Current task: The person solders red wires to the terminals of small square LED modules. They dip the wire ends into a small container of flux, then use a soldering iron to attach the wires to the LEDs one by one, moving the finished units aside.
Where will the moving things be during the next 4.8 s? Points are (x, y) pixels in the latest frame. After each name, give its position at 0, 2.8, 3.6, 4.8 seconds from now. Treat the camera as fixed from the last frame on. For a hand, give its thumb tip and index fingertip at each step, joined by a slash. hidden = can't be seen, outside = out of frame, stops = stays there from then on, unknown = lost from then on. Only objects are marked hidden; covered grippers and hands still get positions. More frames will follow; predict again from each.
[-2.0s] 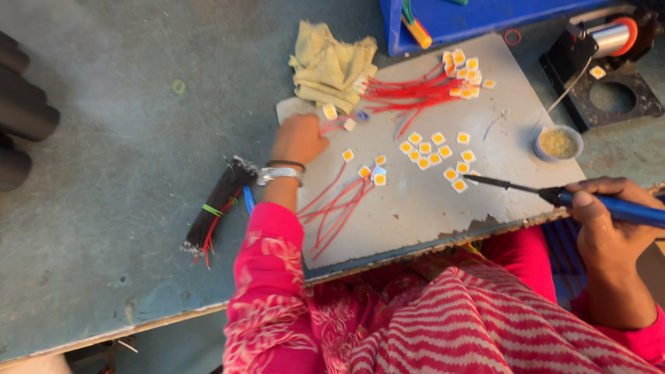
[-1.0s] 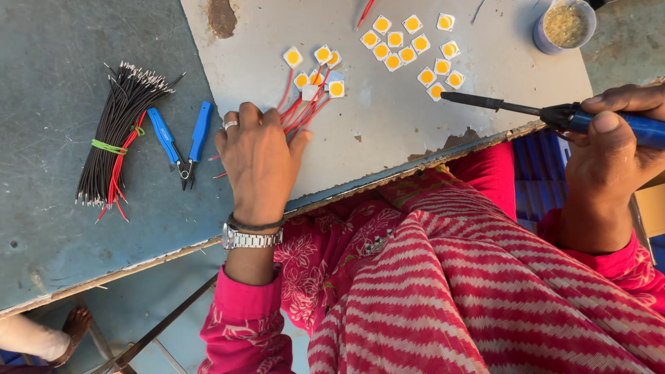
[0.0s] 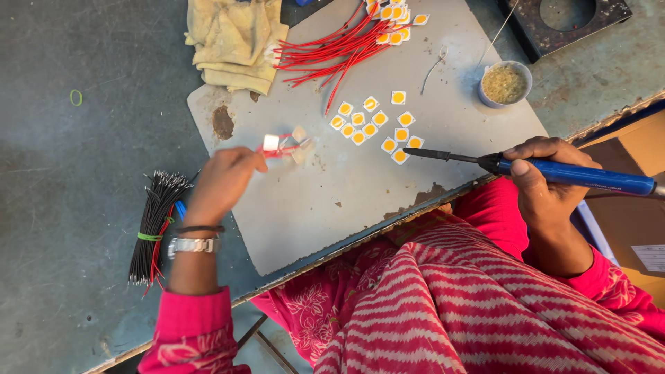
bundle of black wires: (154, 226) (169, 193) (239, 266) (272, 245)
small bunch of red wires: (158, 249) hidden (255, 265) (290, 250)
green rubber band: (168, 219) hidden (242, 266) (289, 259)
left hand: (260, 155)/(259, 165) (186, 193)/(158, 188) (231, 238)/(248, 214) (280, 237)/(277, 216)
right hand: (518, 161)/(517, 158) (589, 19)/outside (280, 228)/(272, 217) (295, 231)/(294, 219)

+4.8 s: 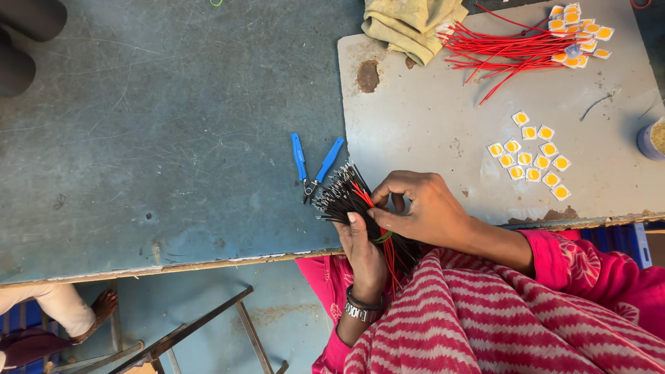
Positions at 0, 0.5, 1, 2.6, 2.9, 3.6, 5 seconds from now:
bundle of black wires: (364, 216) (363, 213) (361, 207) (370, 235) (258, 171) (232, 175) (232, 175)
small bunch of red wires: (380, 229) (388, 226) (386, 221) (552, 131) (532, 158) (568, 207) (473, 232)
green rubber band: (384, 236) (387, 222) (387, 217) hidden hidden (208, 139) (208, 139)
left hand: (350, 214)/(347, 193) (371, 207)/(354, 194) (383, 203)/(371, 191) (404, 238)/(393, 229) (270, 183)/(249, 165) (574, 187)/(591, 207) (480, 237)/(482, 231)
right hand: (376, 214)/(378, 201) (391, 205)/(386, 203) (395, 196)/(384, 197) outside/(623, 79) (662, 81)/(618, 89) (657, 177)/(628, 181) (485, 225)/(491, 184)

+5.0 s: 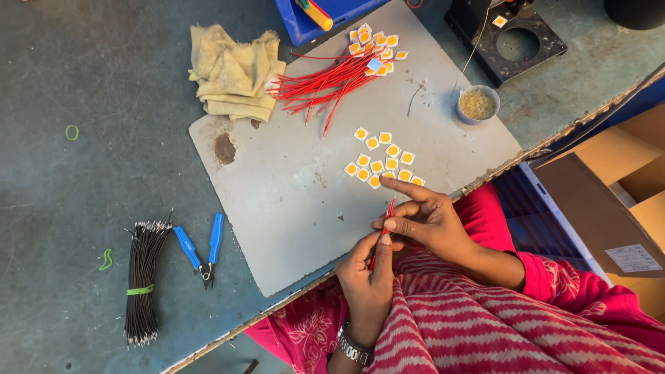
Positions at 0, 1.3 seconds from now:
small bunch of red wires: (382, 235) (267, 213)
left hand: (385, 238)/(389, 231) (298, 192)/(288, 168)
right hand: (390, 223)/(383, 184) (434, 196)/(422, 174)

